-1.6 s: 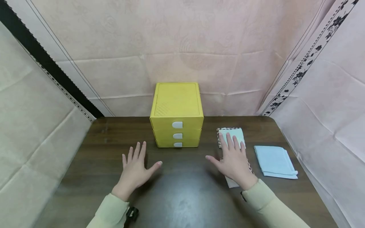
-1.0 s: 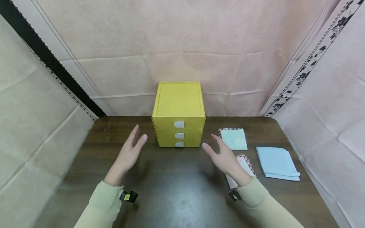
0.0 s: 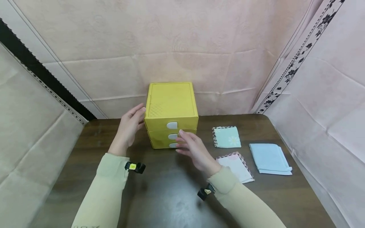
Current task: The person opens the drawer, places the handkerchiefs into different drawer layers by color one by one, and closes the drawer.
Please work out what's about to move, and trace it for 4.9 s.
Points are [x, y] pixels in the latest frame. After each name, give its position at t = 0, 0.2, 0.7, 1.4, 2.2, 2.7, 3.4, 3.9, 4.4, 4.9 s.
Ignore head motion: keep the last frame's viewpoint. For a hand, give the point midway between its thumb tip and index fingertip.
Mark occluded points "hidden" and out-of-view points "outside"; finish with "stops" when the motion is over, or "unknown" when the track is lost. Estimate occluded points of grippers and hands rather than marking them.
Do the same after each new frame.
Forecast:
yellow plastic drawer with white handle: [172, 124] [172, 124] [172, 123] [173, 123] [172, 123] [172, 127] [172, 146] [173, 150] stops
right hand: [178, 134] [174, 130] [172, 126] [171, 126] [170, 126] [171, 131] [171, 152] [171, 157] [176, 160] [208, 156]

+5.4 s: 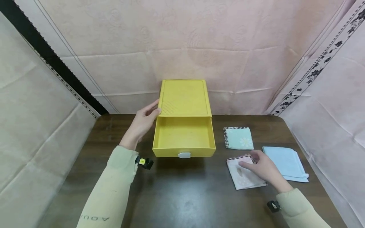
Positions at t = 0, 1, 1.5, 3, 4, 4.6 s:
pale pink handkerchief with checkered trim: [246, 172] [245, 172] [244, 171] [246, 172] [244, 127] [197, 118]
right hand: [244, 157] [246, 162] [247, 164] [249, 161] [255, 117] [205, 107]

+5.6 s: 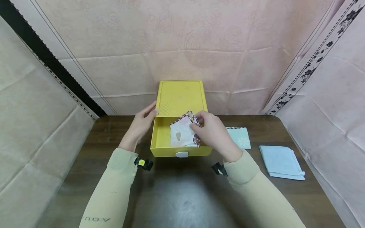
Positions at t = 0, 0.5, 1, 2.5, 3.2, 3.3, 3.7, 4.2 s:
yellow plastic drawer with white handle: [182, 149] [182, 149] [182, 149] [182, 149] [182, 150] [182, 150] [182, 147] [182, 135]
pale pink handkerchief with checkered trim: [185, 131] [178, 133] [174, 135] [172, 131] stops
right hand: [191, 124] [187, 128] [188, 132] [192, 141] [183, 160] [183, 160] [182, 156] [182, 144]

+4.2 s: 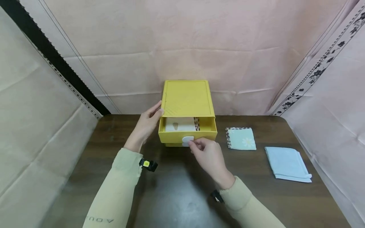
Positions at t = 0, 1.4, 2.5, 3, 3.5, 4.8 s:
yellow plastic drawer with white handle: [188, 136] [188, 123] stops
right hand: [187, 145] [188, 130] [189, 138] stops

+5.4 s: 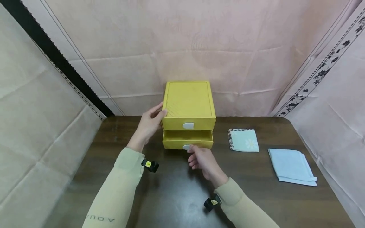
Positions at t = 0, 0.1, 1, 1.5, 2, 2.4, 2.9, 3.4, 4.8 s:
yellow plastic drawer with white handle: [188, 145] [188, 146] [189, 159] [188, 165] stops
right hand: [187, 149] [187, 151] [188, 166] [187, 172] [188, 173] [201, 173] [234, 153] [252, 135] [250, 138]

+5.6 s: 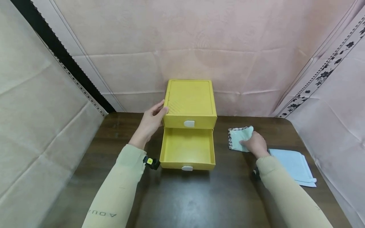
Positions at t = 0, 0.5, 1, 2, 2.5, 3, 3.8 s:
mint green handkerchief with checkered trim: [241, 139] [238, 141] [248, 141] [230, 139] [204, 140] [185, 144] [188, 147]
right hand: [246, 138] [244, 139] [250, 138] [233, 133] [206, 135] [185, 139] [197, 144]

